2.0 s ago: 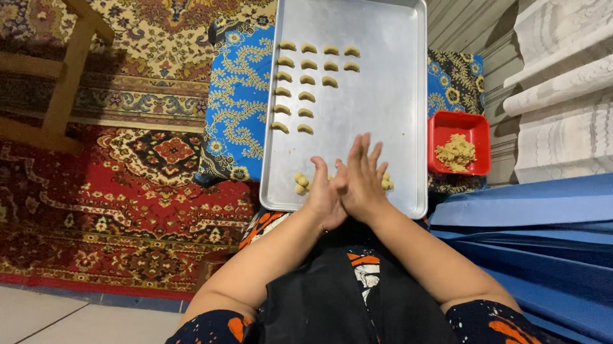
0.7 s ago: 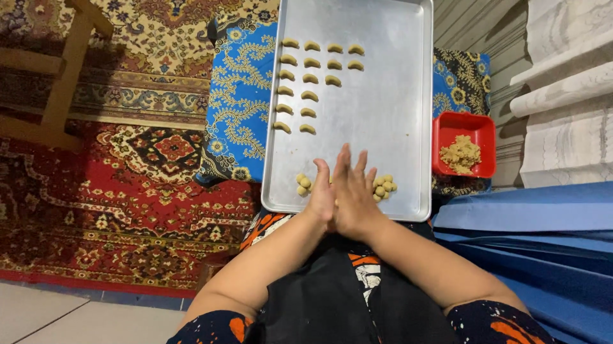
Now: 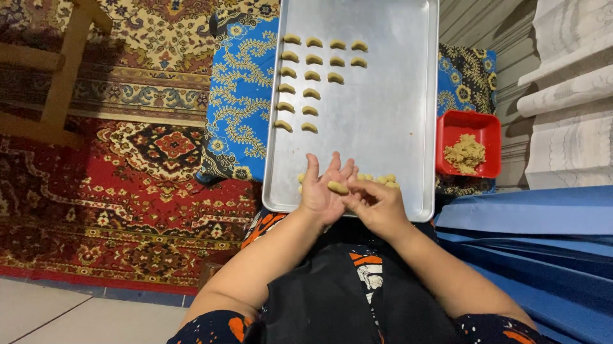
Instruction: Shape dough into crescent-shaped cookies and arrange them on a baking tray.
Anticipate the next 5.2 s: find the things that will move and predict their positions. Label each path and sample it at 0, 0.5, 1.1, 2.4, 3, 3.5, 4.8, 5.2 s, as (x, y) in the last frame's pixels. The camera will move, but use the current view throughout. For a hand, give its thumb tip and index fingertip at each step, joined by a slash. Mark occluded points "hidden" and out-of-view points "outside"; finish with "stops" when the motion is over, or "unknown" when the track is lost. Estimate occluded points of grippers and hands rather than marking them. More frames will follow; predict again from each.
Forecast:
dough piece: (338, 187) (338, 187) hidden (357, 75) stops
left hand: (305, 155)/(336, 150) (307, 157)/(339, 151) (338, 155)/(344, 150) (299, 141)/(306, 145) (298, 144)/(304, 146) (300, 154)/(306, 155) (282, 152)/(332, 155) (279, 144)/(331, 142)
right hand: (344, 197)/(348, 181) (339, 191)/(345, 178) (338, 190)/(339, 187) (357, 83)/(360, 75) (355, 83)/(363, 67) (354, 144)/(360, 133) (289, 205)/(291, 154) (302, 178)/(311, 144)

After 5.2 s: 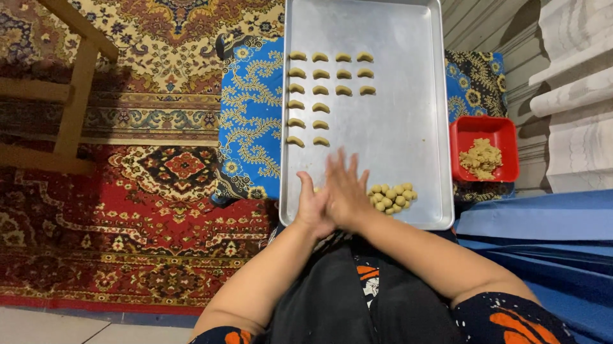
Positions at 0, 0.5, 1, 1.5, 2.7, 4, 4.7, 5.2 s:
dough piece: hidden hidden hidden hidden hidden (336, 207) (338, 185) (348, 114)
left hand: (297, 166)/(347, 160) (303, 170)/(351, 168) (302, 166)/(342, 170) (296, 169)/(342, 164) (298, 171)/(336, 161) (322, 169)/(324, 164) (323, 174)/(315, 171) (325, 172)/(311, 171)
right hand: (320, 197)/(327, 162) (320, 182)/(336, 147) (309, 216)/(317, 169) (312, 223)/(320, 170) (311, 208)/(331, 156) (332, 207)/(330, 198) (336, 186)/(333, 180) (349, 118)/(350, 109)

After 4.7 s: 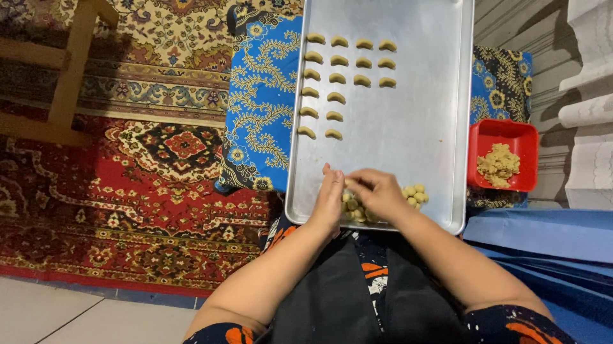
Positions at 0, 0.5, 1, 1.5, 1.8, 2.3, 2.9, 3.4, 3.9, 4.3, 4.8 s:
dough piece: (351, 183) (365, 106) (359, 98) stops
left hand: (338, 172)/(327, 165) (340, 169)/(322, 165) (338, 169)/(320, 166) (340, 168)/(322, 164) (342, 169)/(326, 163) (328, 162)/(341, 166) (323, 158)/(360, 165) (375, 156)/(423, 161) (408, 160)/(455, 179) (413, 153)/(456, 170) (410, 151)/(461, 172)
right hand: (349, 184)/(346, 177) (365, 111)/(368, 102) (357, 103)/(361, 91) (356, 170)/(360, 167) (352, 190)/(360, 189) (335, 201)/(337, 189) (329, 187)/(349, 144) (364, 237)/(399, 166) (416, 194)/(468, 150) (409, 183)/(455, 143) (400, 191)/(442, 140)

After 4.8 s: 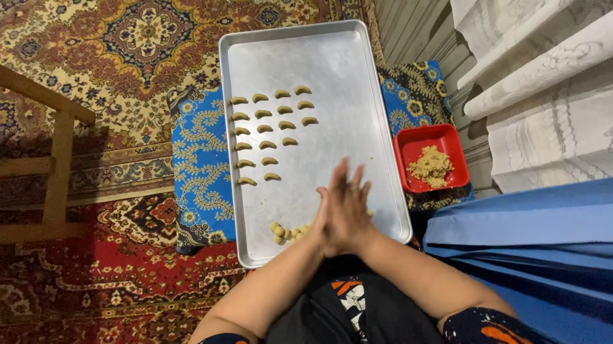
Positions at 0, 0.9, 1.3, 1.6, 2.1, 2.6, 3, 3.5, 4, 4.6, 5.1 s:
dough piece: hidden hidden hidden hidden (318, 218) (319, 229) (330, 179) (339, 133) (327, 89) (321, 79) (322, 79)
left hand: (311, 185)/(366, 190) (296, 180)/(343, 170) (293, 185)/(334, 173) (284, 191)/(334, 175) (280, 196)/(321, 185) (305, 189)/(315, 187) (312, 191)/(319, 190) (309, 188)/(301, 181) (309, 190)/(306, 177) stops
right hand: (312, 223)/(338, 168) (308, 233)/(326, 175) (307, 219)/(330, 171) (301, 241)/(318, 180) (312, 235)/(313, 210) (315, 230)/(310, 221) (318, 221)/(317, 219) (343, 134)/(343, 128) (332, 92)/(331, 85) (326, 82)/(324, 75) (324, 84)/(327, 70)

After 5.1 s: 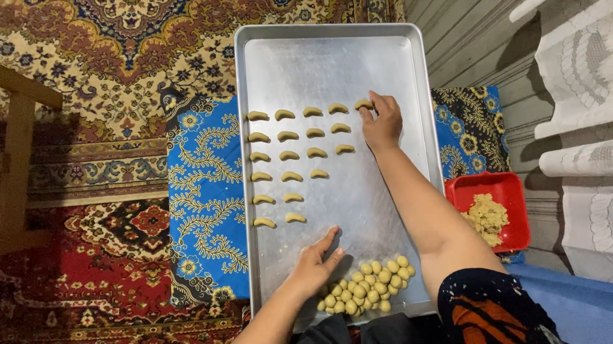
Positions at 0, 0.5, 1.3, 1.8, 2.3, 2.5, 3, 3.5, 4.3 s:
left hand: (343, 251)/(337, 228) (344, 253)/(337, 228) (301, 280)/(311, 264) (299, 271)/(325, 258) (250, 294)/(311, 274) outside/(298, 287) (252, 299)/(322, 273) (257, 300)/(326, 274) (263, 296)/(336, 280)
right hand: (363, 109)/(370, 92) (366, 133)/(382, 113) (397, 260)/(394, 249) (311, 338)/(309, 333) outside/(274, 291) (291, 315)/(293, 261) outside/(280, 299) (293, 304)/(306, 256) (288, 321)/(303, 265)

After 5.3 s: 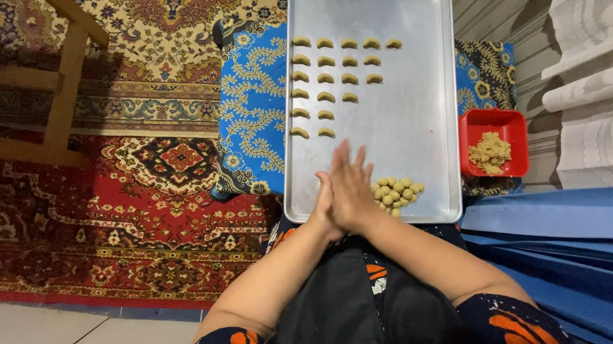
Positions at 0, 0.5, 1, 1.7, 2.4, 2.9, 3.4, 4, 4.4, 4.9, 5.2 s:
dough piece: hidden hidden hidden hidden (335, 198) (346, 202) (351, 157) (355, 121) (350, 115) stops
left hand: (314, 183)/(356, 166) (306, 161)/(345, 151) (301, 165)/(352, 161) (305, 165)/(352, 160) (294, 170)/(332, 164) (323, 163)/(325, 158) (337, 171)/(327, 166) (331, 168)/(314, 168) (331, 168)/(315, 168) (331, 167)/(314, 166) (332, 168)/(320, 165)
right hand: (319, 192)/(345, 141) (315, 225)/(329, 163) (322, 202)/(339, 148) (318, 220)/(330, 158) (341, 186)/(344, 157) (344, 208)/(341, 198) (342, 202)/(342, 197) (355, 126)/(357, 116) (349, 121)/(351, 110) (367, 145)/(372, 130) (381, 176)/(383, 171)

